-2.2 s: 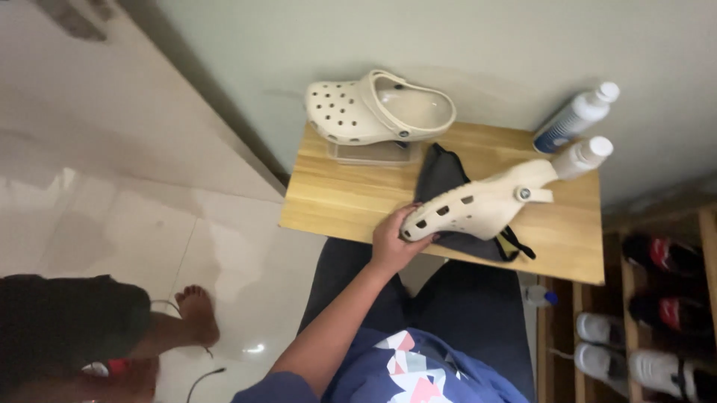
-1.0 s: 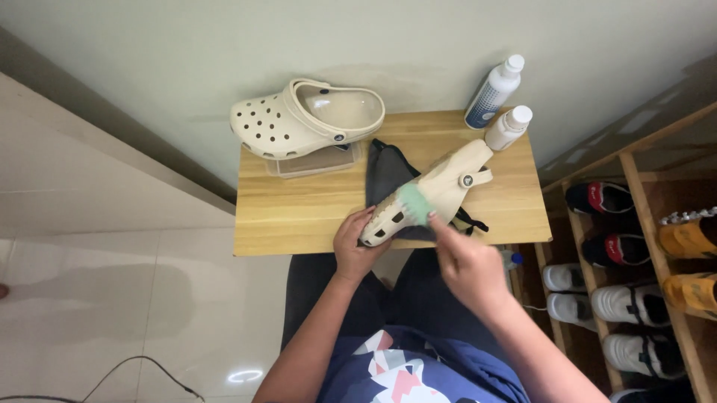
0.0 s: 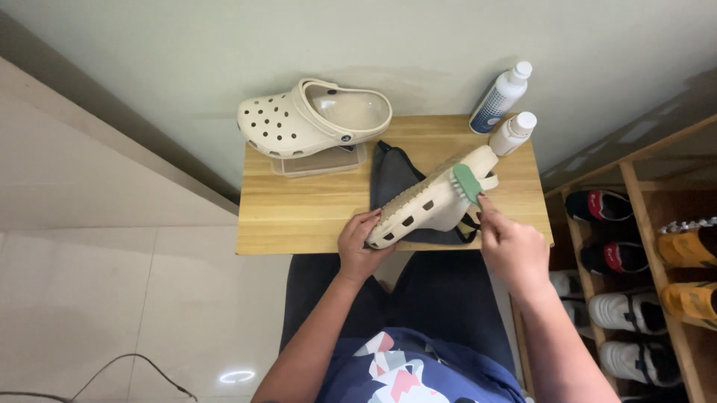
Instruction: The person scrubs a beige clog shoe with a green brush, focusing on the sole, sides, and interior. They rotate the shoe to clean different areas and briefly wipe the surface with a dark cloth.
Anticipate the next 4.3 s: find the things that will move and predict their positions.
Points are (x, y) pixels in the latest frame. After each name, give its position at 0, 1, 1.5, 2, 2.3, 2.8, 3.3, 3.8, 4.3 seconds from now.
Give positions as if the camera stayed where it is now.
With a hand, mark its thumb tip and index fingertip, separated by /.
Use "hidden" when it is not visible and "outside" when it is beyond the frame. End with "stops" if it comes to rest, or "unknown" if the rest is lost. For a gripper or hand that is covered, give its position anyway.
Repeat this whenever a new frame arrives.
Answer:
green scrub brush: (470, 188) (434, 221) (448, 211) (447, 211) (434, 211) (442, 195) (464, 182) (449, 198) (458, 206)
right hand: (475, 230)/(468, 215) (451, 251)/(445, 232) (465, 242)/(461, 224) (459, 239)/(455, 224) (456, 239)/(449, 229) (462, 233)/(454, 217) (468, 223)/(461, 205) (460, 232)/(454, 223) (467, 240)/(463, 223)

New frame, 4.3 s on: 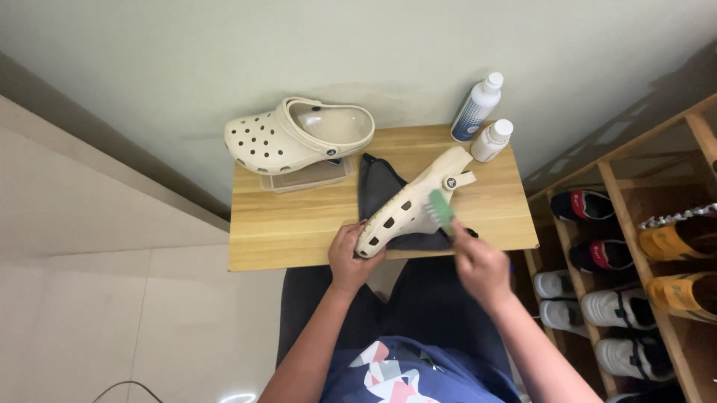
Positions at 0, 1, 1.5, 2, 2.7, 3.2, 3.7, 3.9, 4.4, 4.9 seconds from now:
green scrub brush: (443, 213) (425, 221) (435, 213) (442, 211) (435, 214) (422, 217) (420, 217) (446, 198) (452, 204) (441, 203)
right hand: (453, 246)/(448, 229) (443, 248)/(437, 238) (449, 243)/(445, 226) (447, 244)/(445, 225) (450, 249)/(442, 227) (447, 247)/(438, 230) (447, 244)/(439, 241) (453, 236)/(446, 226) (455, 241)/(452, 223) (446, 239)/(443, 218)

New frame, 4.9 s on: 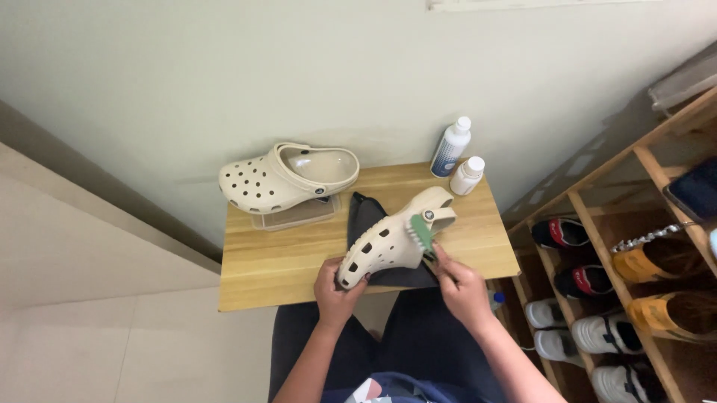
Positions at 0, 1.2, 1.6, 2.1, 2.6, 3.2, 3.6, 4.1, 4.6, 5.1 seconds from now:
green scrub brush: (423, 235) (420, 248) (425, 248) (419, 255) (419, 246) (425, 230) (421, 227) (429, 225) (406, 244) (396, 249)
left hand: (368, 276)/(348, 267) (368, 282)/(350, 270) (368, 280)/(348, 269) (370, 280)/(347, 272) (370, 279)/(349, 271) (374, 278)/(353, 271) (373, 283)/(354, 261) (382, 273)/(367, 252) (380, 274)/(367, 259) (376, 274)/(365, 260)
right hand: (431, 270)/(426, 249) (440, 277)/(432, 256) (441, 276)/(430, 259) (437, 280)/(427, 269) (436, 270)/(429, 261) (438, 266)/(430, 253) (435, 260)/(429, 248) (442, 263)/(433, 253) (428, 275)/(417, 258) (429, 277)/(421, 267)

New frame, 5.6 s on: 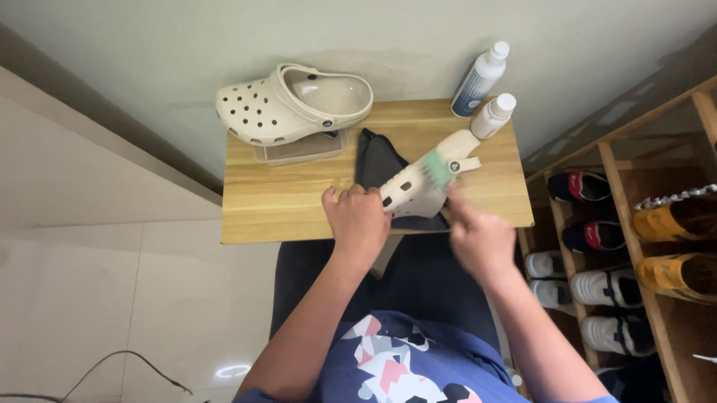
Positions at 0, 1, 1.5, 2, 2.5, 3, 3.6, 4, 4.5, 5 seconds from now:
green scrub brush: (440, 172) (438, 188) (420, 199) (415, 193) (427, 177) (431, 181) (442, 167) (440, 172) (472, 156) (456, 158)
left hand: (384, 216)/(373, 202) (379, 213)/(372, 203) (372, 207)/(371, 203) (371, 207)/(374, 207) (372, 205)/(371, 196) (395, 206)/(385, 188) (384, 192)/(386, 185) stops
right hand: (450, 215)/(442, 190) (448, 224)/(443, 207) (434, 228)/(430, 211) (444, 225)/(434, 209) (443, 218)/(435, 196) (447, 217)/(442, 194) (451, 212)/(442, 192) (450, 211)/(442, 186) (473, 195)/(468, 171) (477, 190)/(471, 181)

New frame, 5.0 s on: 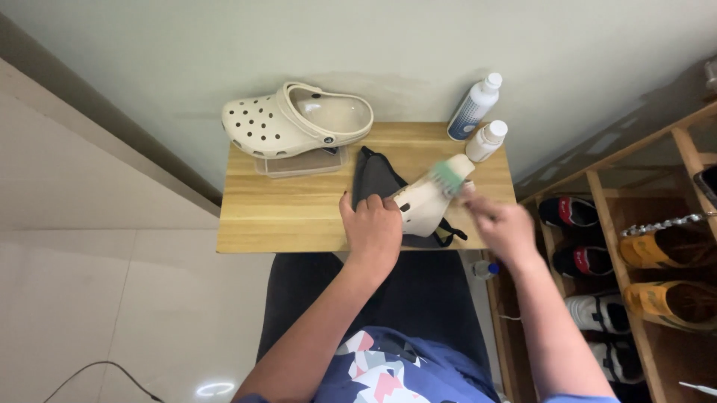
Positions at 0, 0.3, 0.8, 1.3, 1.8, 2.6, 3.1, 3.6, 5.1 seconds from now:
green scrub brush: (451, 180) (461, 179) (454, 181) (470, 173) (464, 179) (471, 173) (479, 165) (465, 172) (477, 166)
right hand: (471, 211)/(466, 203) (473, 209)/(469, 199) (470, 206)/(466, 197) (485, 190)/(483, 180) (486, 184)/(480, 174) (486, 181)/(482, 173) (489, 178)/(490, 170) (481, 185)/(478, 176) (487, 183)/(486, 172)

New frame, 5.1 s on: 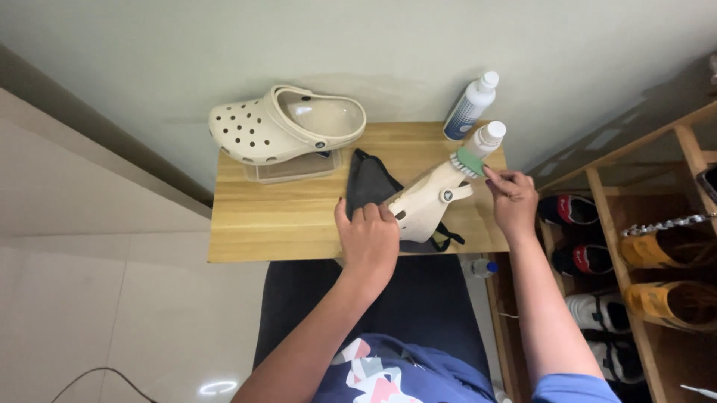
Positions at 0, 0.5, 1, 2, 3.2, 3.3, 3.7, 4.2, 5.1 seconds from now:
green scrub brush: (474, 166) (469, 167) (455, 179) (474, 161) (462, 174) (474, 160) (454, 177) stops
right hand: (485, 182)/(484, 172) (480, 184)/(480, 172) (475, 185)/(473, 178) (485, 183)/(486, 168) (481, 183)/(480, 172) (483, 182)/(484, 171) (478, 181)/(475, 175) (478, 183)/(476, 176) (473, 187)/(470, 179)

